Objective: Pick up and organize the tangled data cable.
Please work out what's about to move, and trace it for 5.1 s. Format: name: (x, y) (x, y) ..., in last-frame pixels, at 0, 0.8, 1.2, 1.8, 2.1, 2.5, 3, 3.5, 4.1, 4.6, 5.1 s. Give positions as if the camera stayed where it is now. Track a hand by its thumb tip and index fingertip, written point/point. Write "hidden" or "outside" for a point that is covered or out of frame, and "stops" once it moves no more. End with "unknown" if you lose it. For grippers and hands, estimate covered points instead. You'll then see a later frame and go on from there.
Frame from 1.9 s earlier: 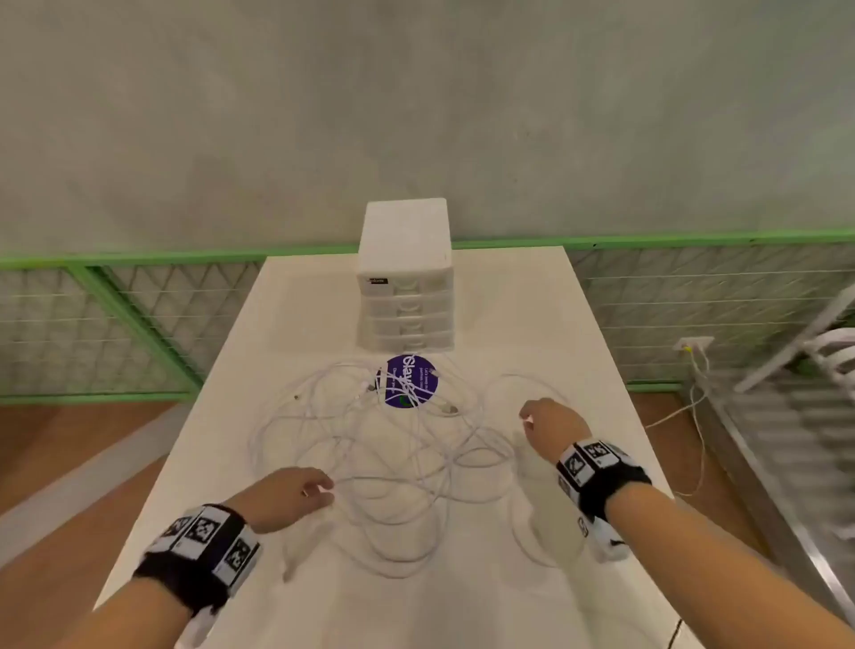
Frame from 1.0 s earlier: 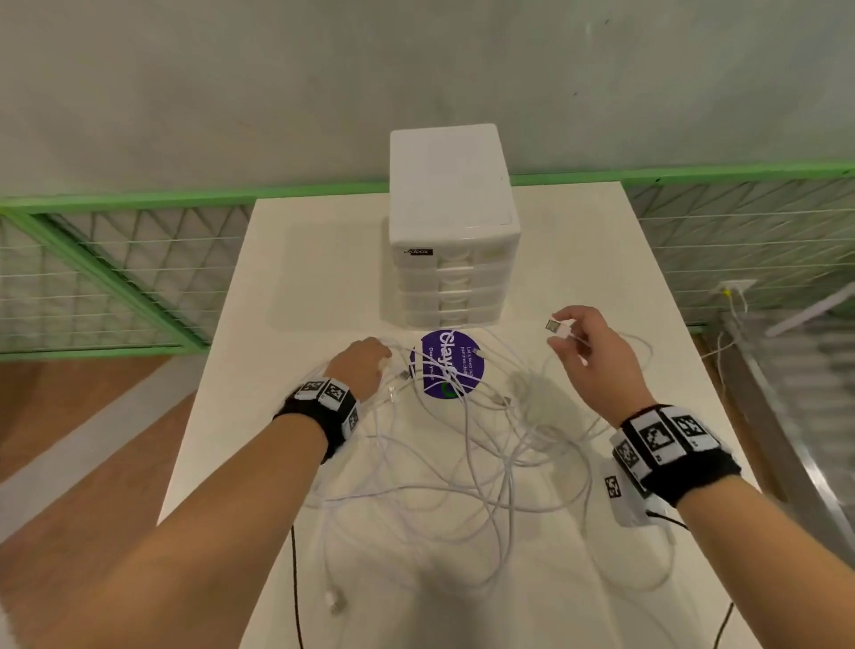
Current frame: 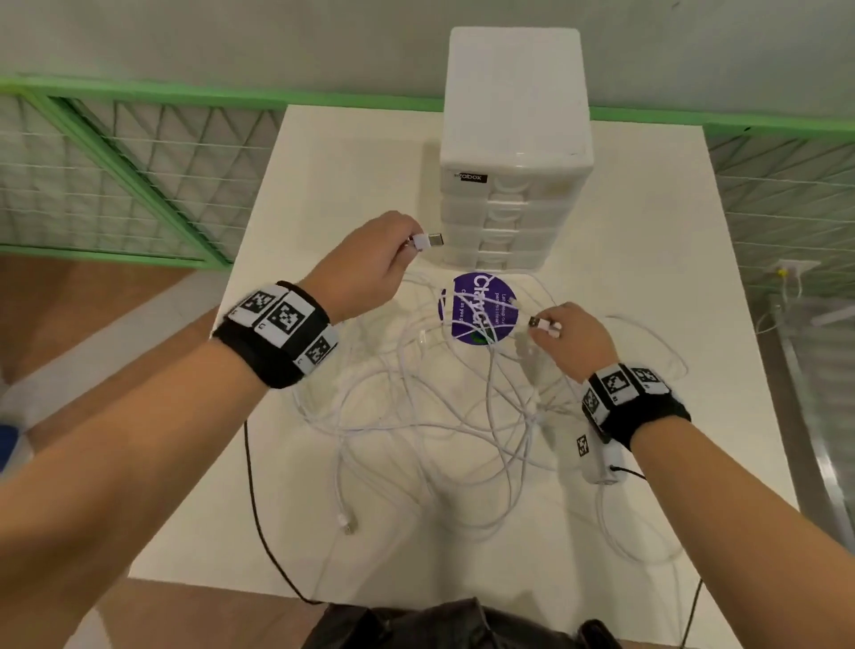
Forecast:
tangled white data cables: (448, 408) (432, 405) (458, 425) (501, 415) (534, 426) (531, 457) (584, 501) (568, 503) (487, 427) (474, 404) (476, 407)
left hand: (412, 243)/(417, 244) (355, 512)/(359, 489) (403, 362)/(396, 357) (526, 166)/(542, 150) (571, 189)/(576, 195) (585, 232)/(609, 276) (638, 284)/(661, 304) (668, 279)/(697, 297) (521, 127)/(538, 184) (462, 148)/(475, 183) (435, 155)/(450, 183)
right hand: (531, 328)/(536, 326) (531, 356)/(536, 342) (508, 353)/(507, 343) (557, 238)/(562, 210) (584, 216)/(588, 204) (636, 255)/(613, 223) (673, 287)/(632, 287) (685, 268)/(680, 176) (497, 347)/(482, 349) (552, 352)/(577, 378) (547, 370)/(611, 335)

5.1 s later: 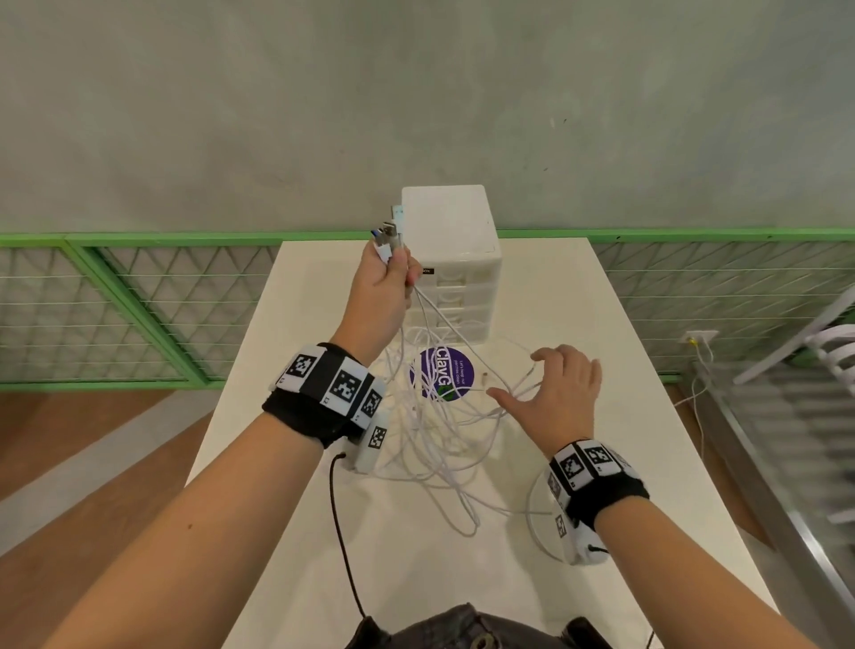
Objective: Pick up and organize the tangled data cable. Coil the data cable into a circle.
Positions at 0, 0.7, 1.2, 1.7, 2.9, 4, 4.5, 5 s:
tangled white data cables: (438, 408) (436, 395) (445, 387) (465, 399) (477, 417) (475, 412) (471, 393) (523, 408)
left hand: (396, 247)/(405, 259) (363, 237)/(372, 249) (338, 239)/(348, 239) (340, 223)/(352, 227) (406, 296)/(402, 285) (494, 244)/(523, 297) (368, 153)/(397, 149) (429, 342)/(403, 386)
right hand: (491, 391)/(532, 362) (498, 378)/(518, 337) (494, 388)/(499, 339) (542, 410)/(544, 411) (476, 320)/(472, 337) (457, 366)/(452, 372) (457, 411)/(461, 417) (513, 354)/(512, 369)

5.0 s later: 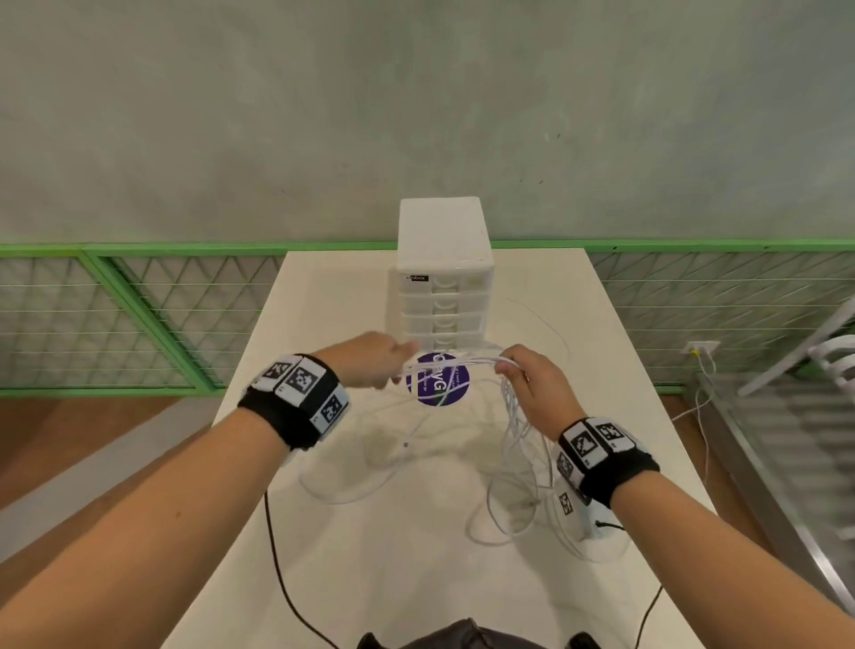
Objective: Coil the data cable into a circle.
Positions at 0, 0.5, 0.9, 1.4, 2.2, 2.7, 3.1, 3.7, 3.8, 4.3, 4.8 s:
tangled white data cables: (508, 408) (482, 407) (474, 356) (450, 363) (446, 386) (441, 372) (436, 360) (439, 361) (441, 352) (431, 367) (435, 372)
left hand: (419, 344)/(394, 386) (507, 329)/(476, 367) (441, 198)/(475, 234) (451, 254)/(452, 265) (441, 329)/(398, 334) (418, 321)/(392, 332) (430, 323)/(410, 333) (420, 323)/(386, 339) (407, 326)/(372, 339) (381, 318)/(351, 336) (404, 317)/(384, 346)
right hand: (498, 356)/(498, 371) (470, 371)/(472, 366) (453, 386)/(459, 383) (442, 383)/(444, 379) (484, 360)/(482, 361) (522, 368)/(510, 354) (481, 328)/(465, 329) (483, 353)/(480, 359) (511, 349)/(506, 359) (565, 380)/(559, 371) (524, 328)/(518, 315)

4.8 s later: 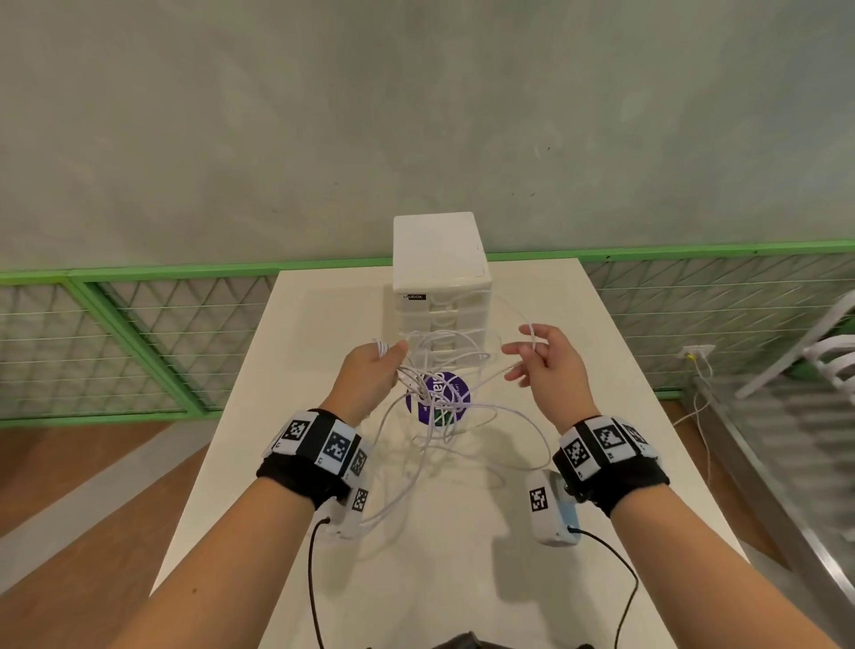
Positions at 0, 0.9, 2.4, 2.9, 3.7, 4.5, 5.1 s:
tangled white data cables: (438, 395) (440, 385) (438, 388) (438, 385) (445, 382) stops
left hand: (404, 339)/(385, 371) (416, 330)/(404, 360) (411, 362)/(411, 384) (402, 354)/(394, 375) (445, 369)/(422, 393) (454, 372)/(431, 390) (447, 384)/(436, 394)
right hand: (528, 346)/(520, 333) (478, 382)/(472, 380) (478, 413)/(467, 412) (473, 389)/(468, 398) (458, 389)/(462, 392) (456, 400)/(454, 370) (463, 378)/(456, 368)

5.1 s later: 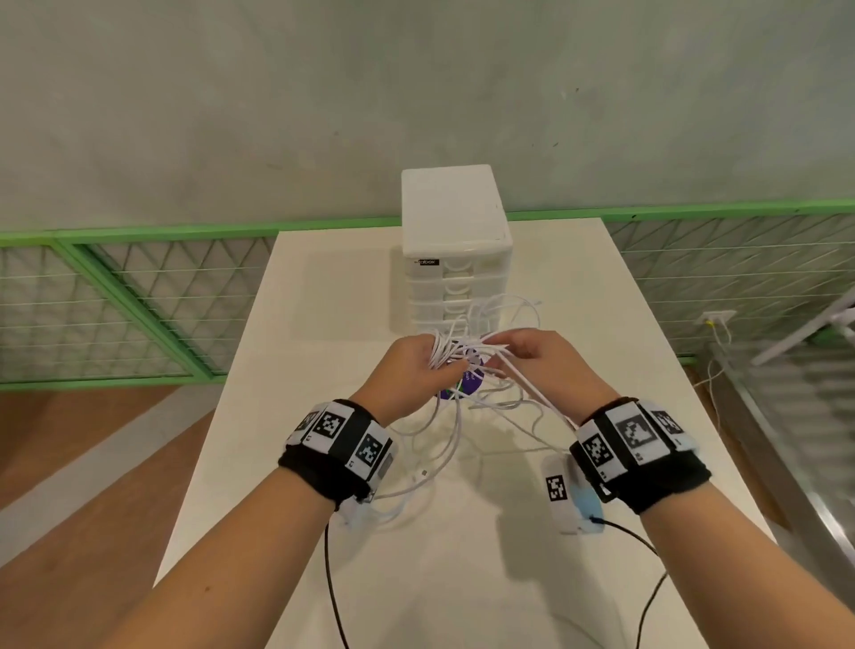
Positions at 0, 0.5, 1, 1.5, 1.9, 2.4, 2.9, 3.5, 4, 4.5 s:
tangled white data cables: (465, 361) (433, 339) (435, 349) (438, 352) (429, 359) (441, 372) (451, 389) (457, 387) (459, 391) (461, 350)
left hand: (465, 361)/(452, 371) (422, 321)/(394, 341) (426, 345)/(399, 356) (432, 352)/(406, 360) (401, 347)/(386, 346) (437, 374)/(411, 369) (444, 367)/(420, 369) (457, 344)/(430, 357) (471, 324)/(454, 358) (470, 266)/(461, 305)
right hand: (484, 355)/(476, 344) (499, 334)/(489, 327) (461, 324)/(453, 319) (462, 324)/(456, 330) (469, 328)/(467, 338) (460, 341)/(458, 347) (529, 318)/(516, 306) (519, 288)/(503, 302) (524, 251)/(515, 247) (453, 365)/(455, 361)

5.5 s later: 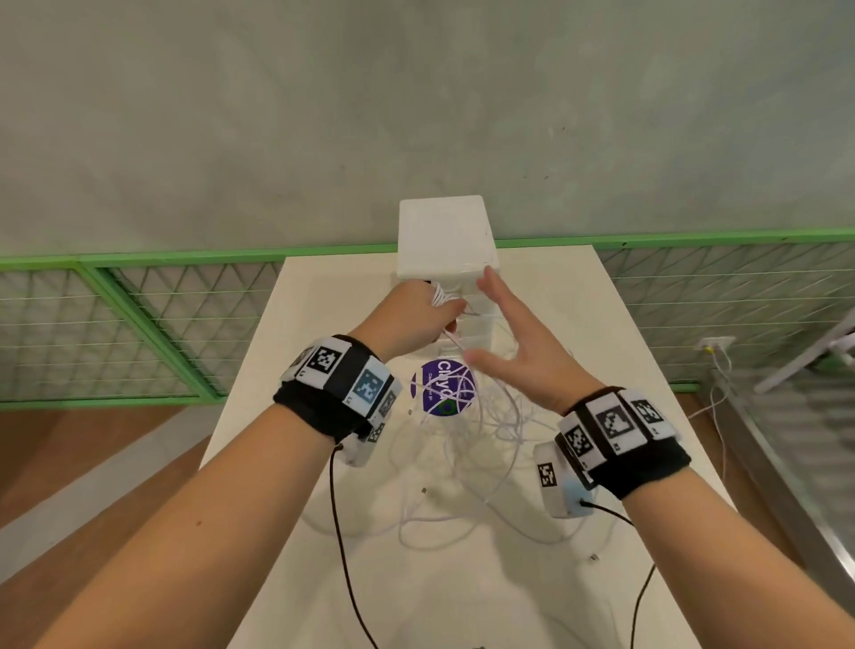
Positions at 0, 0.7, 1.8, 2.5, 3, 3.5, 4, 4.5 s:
tangled white data cables: (468, 388) (491, 394) (436, 375) (472, 370) (458, 382) (466, 361) (468, 390) (418, 343)
left hand: (461, 296)/(452, 329) (519, 339)/(484, 366) (405, 227)/(412, 246) (422, 288)/(404, 314) (323, 257)/(311, 280) (451, 294)/(430, 324) (478, 343)/(446, 370) (405, 232)/(420, 284)
right hand: (461, 353)/(486, 269) (501, 319)/(474, 295) (439, 374)/(423, 365) (495, 374)/(486, 348) (588, 412)/(571, 411) (463, 326)/(495, 263) (460, 335)/(449, 327) (419, 362)/(422, 375)

